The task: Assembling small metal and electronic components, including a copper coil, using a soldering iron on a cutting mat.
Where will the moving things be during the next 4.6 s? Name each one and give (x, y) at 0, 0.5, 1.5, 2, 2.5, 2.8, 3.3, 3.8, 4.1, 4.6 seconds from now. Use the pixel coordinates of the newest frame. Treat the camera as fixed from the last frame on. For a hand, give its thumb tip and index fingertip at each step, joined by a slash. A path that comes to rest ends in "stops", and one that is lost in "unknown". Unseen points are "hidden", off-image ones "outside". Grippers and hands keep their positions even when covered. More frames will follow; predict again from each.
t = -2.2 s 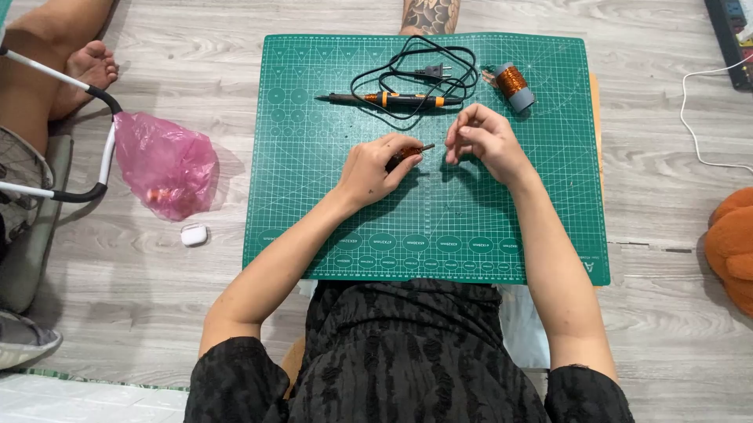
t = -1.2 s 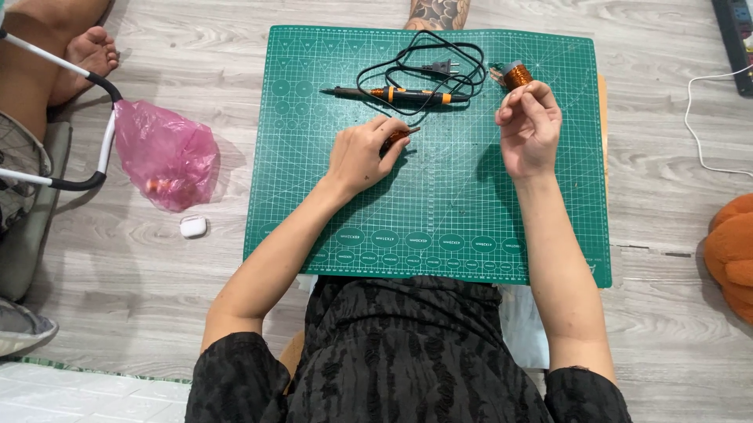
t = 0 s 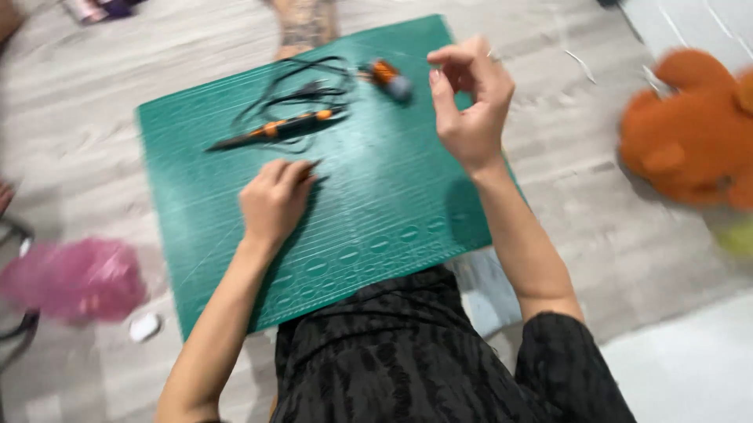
small motor armature with copper windings: (300, 176) (175, 246) (283, 165) (323, 165) (326, 168) (326, 167) (326, 166) (331, 168) stops
bagged cup of green drink with blue straw: (737, 237) (737, 237) (737, 237) (661, 299) (642, 315) (664, 285) (421, 306) (375, 337) (376, 342) (376, 323)
left hand: (308, 178)/(305, 163) (185, 231)/(173, 227) (297, 165)/(293, 157) (334, 161)/(332, 155) (339, 166)/(337, 157) (339, 166)/(335, 159) (336, 166)/(332, 157) (342, 169)/(335, 159) stops
right hand: (435, 73)/(431, 65) (670, 14)/(670, 8) unknown

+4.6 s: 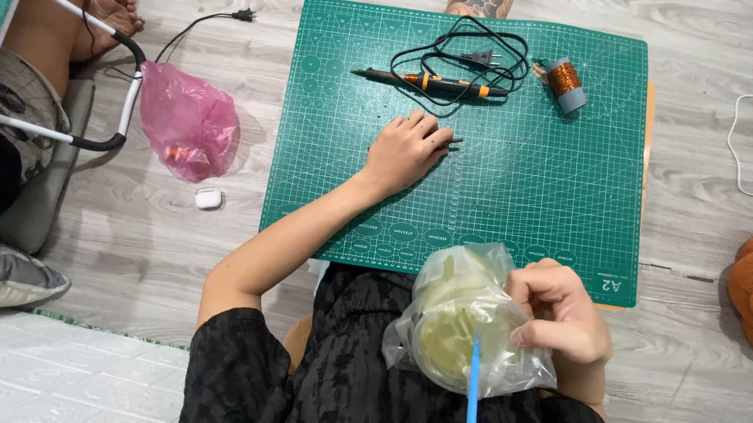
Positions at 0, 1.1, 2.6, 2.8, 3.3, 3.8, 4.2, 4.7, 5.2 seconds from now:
small motor armature with copper windings: (433, 143) (433, 143) (435, 144) (435, 144) (436, 143) (435, 144) (436, 143) (433, 143) (379, 141)
bagged cup of green drink with blue straw: (465, 323) (475, 318) (479, 331) (480, 330) (482, 327) (486, 325) (487, 326) (499, 339) (645, 320)
left hand: (442, 146)/(444, 134) (443, 146)/(444, 133) (444, 147)/(445, 134) (444, 146)/(445, 134) (445, 146)/(445, 134) (444, 145)/(444, 135) (444, 145)/(444, 135) (442, 146)/(445, 134) (388, 144)/(388, 129)
right hand: (516, 339)/(533, 330) (532, 342)/(545, 333) (533, 352)/(548, 339) (534, 352)/(551, 340) (539, 351)/(555, 340) (544, 350)/(561, 338) (547, 352)/(562, 341) (557, 365)/(576, 352) (730, 345)/(744, 344)

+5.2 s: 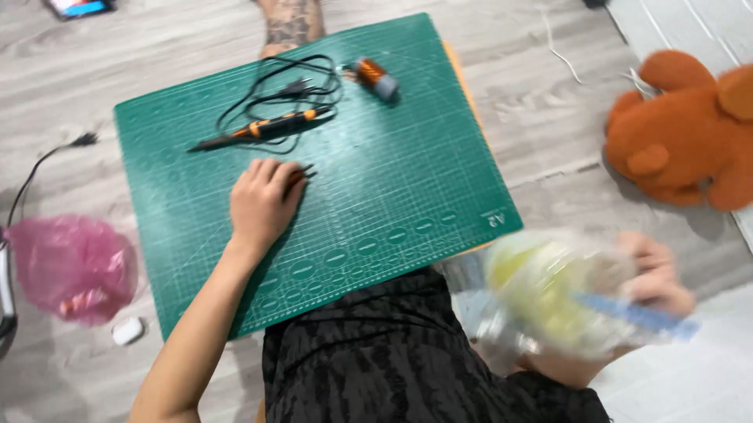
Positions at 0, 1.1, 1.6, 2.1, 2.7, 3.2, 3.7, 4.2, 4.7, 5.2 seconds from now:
small motor armature with copper windings: (292, 179) (325, 159) (345, 154) (343, 152) (345, 148) (349, 154) (346, 158) (341, 163) stops
bagged cup of green drink with blue straw: (553, 291) hidden (713, 349) (713, 349) hidden hidden hidden hidden hidden hidden
left hand: (302, 179)/(297, 166) (335, 160)/(333, 150) (356, 154)/(355, 147) (357, 152)/(353, 143) (360, 149)/(351, 138) (369, 158)/(364, 147) (367, 149)/(365, 144) (369, 148)/(373, 124) (362, 151)/(365, 149) (366, 145)/(368, 144)

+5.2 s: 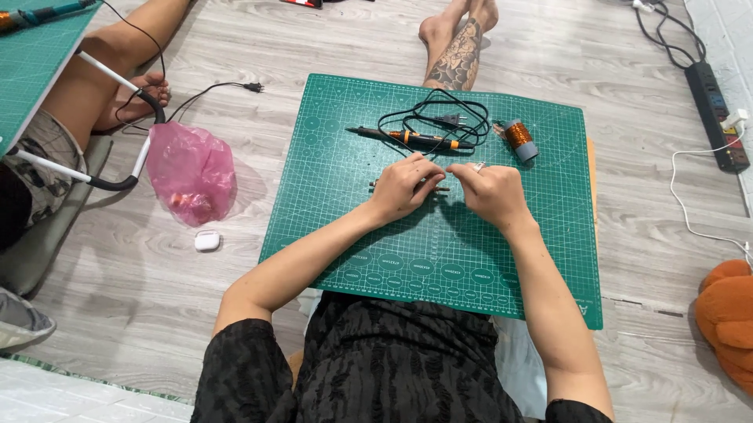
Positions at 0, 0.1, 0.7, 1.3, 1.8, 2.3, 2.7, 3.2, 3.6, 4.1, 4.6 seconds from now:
right hand: (466, 163)/(453, 168) (468, 161)/(458, 165) (482, 157)/(466, 154) (480, 153)/(469, 148) (487, 150)/(479, 149) (484, 159)/(485, 167) (488, 165)/(490, 163) (495, 156)/(493, 157) (498, 154)/(495, 155) (495, 154)/(493, 153) (498, 144)/(495, 145)

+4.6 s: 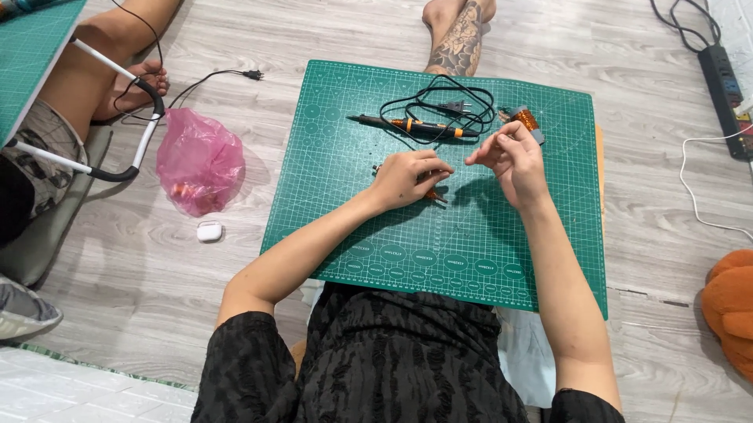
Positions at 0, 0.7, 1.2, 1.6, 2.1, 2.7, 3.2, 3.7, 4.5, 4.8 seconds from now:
small motor armature with copper windings: (420, 190) (418, 188) (399, 162) (379, 150) (379, 150) (379, 150) (379, 150) (379, 150) (382, 150) (382, 156)
left hand: (448, 174)/(448, 173) (445, 206)/(432, 194) (425, 169)/(410, 163) (404, 160)/(389, 153) (404, 160)/(390, 155) (405, 163)/(390, 157) (406, 162)/(391, 157) (406, 162)/(392, 157) (407, 161)/(394, 156) (409, 165)/(398, 162)
right hand: (503, 134)/(500, 135) (504, 140)/(503, 141) (521, 138)/(518, 137) (572, 128)/(570, 124) (683, 155)/(678, 152) (703, 177)/(699, 172) (723, 203)/(725, 197) outside/(748, 229) outside outside/(744, 193)

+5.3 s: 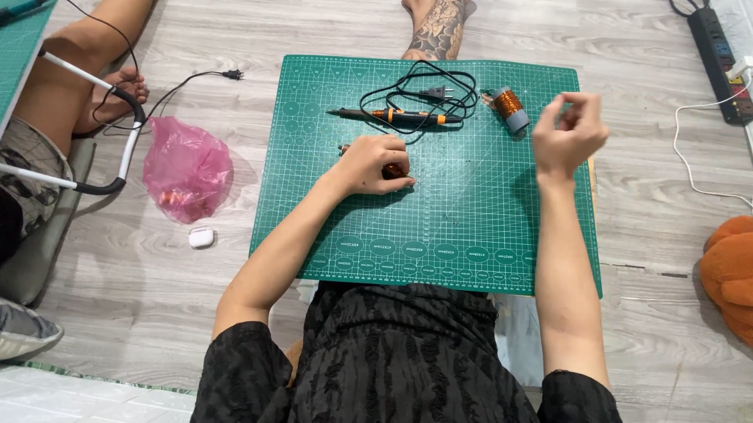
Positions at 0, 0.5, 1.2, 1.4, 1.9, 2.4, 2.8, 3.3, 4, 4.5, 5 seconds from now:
small motor armature with copper windings: (382, 167) (385, 169) (366, 177) (364, 179) (395, 180) (406, 176) (407, 172) (405, 156) (406, 153) (411, 156) (413, 153)
left hand: (412, 181)/(401, 173) (412, 185)/(406, 173) (353, 193)/(359, 158) (347, 178)/(363, 164) (395, 156)/(378, 132) (411, 181)/(398, 175) (412, 182)/(408, 170) (404, 151)/(418, 145) (416, 152)/(421, 151) stops
right hand: (564, 96)/(561, 97) (565, 99)/(560, 98) (558, 99)/(557, 103) (558, 99)/(555, 104) (561, 99)/(558, 102) (540, 102)/(540, 105) (482, 132)/(477, 135) (442, 141)/(438, 130) (424, 157)/(431, 144) stops

